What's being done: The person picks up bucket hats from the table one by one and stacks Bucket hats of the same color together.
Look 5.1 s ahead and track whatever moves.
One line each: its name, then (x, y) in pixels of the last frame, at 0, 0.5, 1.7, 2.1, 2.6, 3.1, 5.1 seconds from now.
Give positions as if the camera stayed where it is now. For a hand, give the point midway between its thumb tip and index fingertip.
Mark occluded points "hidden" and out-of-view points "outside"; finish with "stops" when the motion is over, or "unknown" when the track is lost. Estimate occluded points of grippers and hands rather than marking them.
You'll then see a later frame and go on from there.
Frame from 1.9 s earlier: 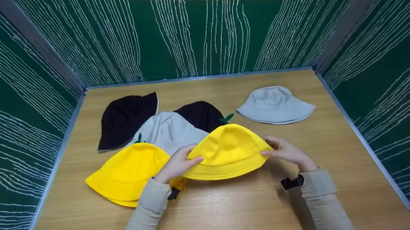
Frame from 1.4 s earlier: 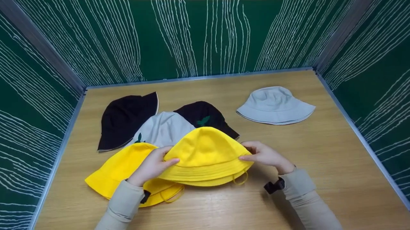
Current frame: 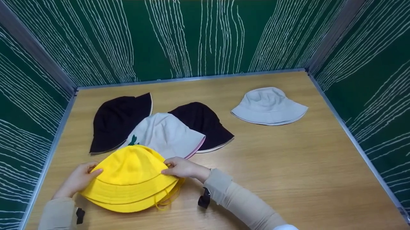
left hand: (112, 165) (108, 165) (111, 163) (129, 159) (159, 163) (186, 162) (217, 166)
right hand: (170, 172) (170, 170) (176, 165) (190, 156) (209, 153) (232, 151) (295, 114)

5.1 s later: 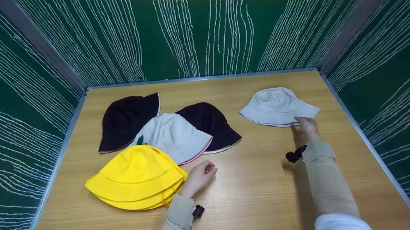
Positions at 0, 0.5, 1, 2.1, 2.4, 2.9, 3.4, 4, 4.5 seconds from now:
plain white bucket hat: (279, 107) (276, 105) (274, 105) (290, 103) (289, 103) (282, 111) (270, 129) (250, 143) (247, 146)
left hand: (224, 167) (224, 168) (224, 168) (226, 169) (226, 169) (226, 165) (226, 157) (228, 151) (230, 153)
right hand: (306, 116) (310, 112) (300, 111) (315, 108) (314, 108) (310, 115) (302, 130) unknown

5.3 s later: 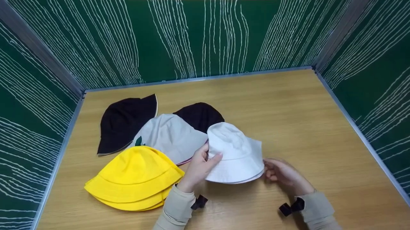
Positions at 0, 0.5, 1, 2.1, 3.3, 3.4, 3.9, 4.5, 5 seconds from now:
plain white bucket hat: (233, 155) (234, 163) (232, 163) (244, 163) stops
left hand: (229, 146) (233, 154) (232, 153) (225, 159) (225, 161) (225, 161) (223, 163) (224, 159) (213, 162)
right hand: (271, 159) (267, 143) (255, 150) (278, 151) (283, 154) (283, 154) (284, 154) (281, 150) (276, 157)

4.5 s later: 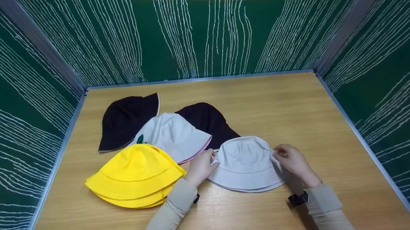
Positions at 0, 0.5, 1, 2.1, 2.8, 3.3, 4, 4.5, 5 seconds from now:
left hand: (225, 159) (214, 161) (187, 169) (179, 179) stops
right hand: (282, 151) (277, 157) (276, 158) (258, 134) (218, 130) (208, 133) (207, 132) (202, 132) (198, 128)

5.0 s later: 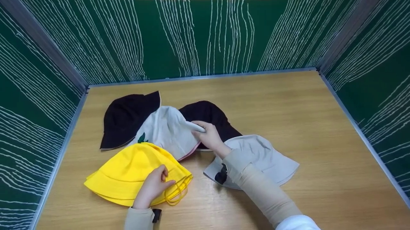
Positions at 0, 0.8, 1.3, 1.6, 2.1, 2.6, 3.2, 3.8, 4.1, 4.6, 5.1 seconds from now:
white bucket hat with pink trim: (168, 132) (190, 125) (203, 129) (208, 133) (216, 141) (221, 146) (218, 151) (219, 162) (219, 164) (239, 155) (251, 158)
left hand: (180, 177) (180, 175) (176, 156) (183, 144) (196, 145) (197, 146) (201, 136) (216, 141) (214, 143) (220, 147) (227, 154)
right hand: (200, 126) (214, 112) (226, 111) (232, 112) (242, 116) (261, 123) (261, 139) (239, 149) (243, 153) (274, 142) (286, 145)

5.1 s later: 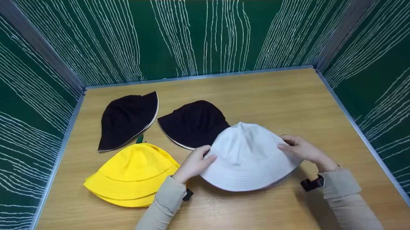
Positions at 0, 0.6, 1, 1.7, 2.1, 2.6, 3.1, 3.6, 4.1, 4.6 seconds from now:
left hand: (225, 153) (227, 156) (227, 158) (224, 162) (223, 162) (223, 162) (223, 163) (219, 162) (195, 166) (190, 167)
right hand: (284, 144) (287, 147) (285, 148) (285, 149) (284, 148) (284, 149) (284, 149) (284, 148) (277, 133) (253, 124)

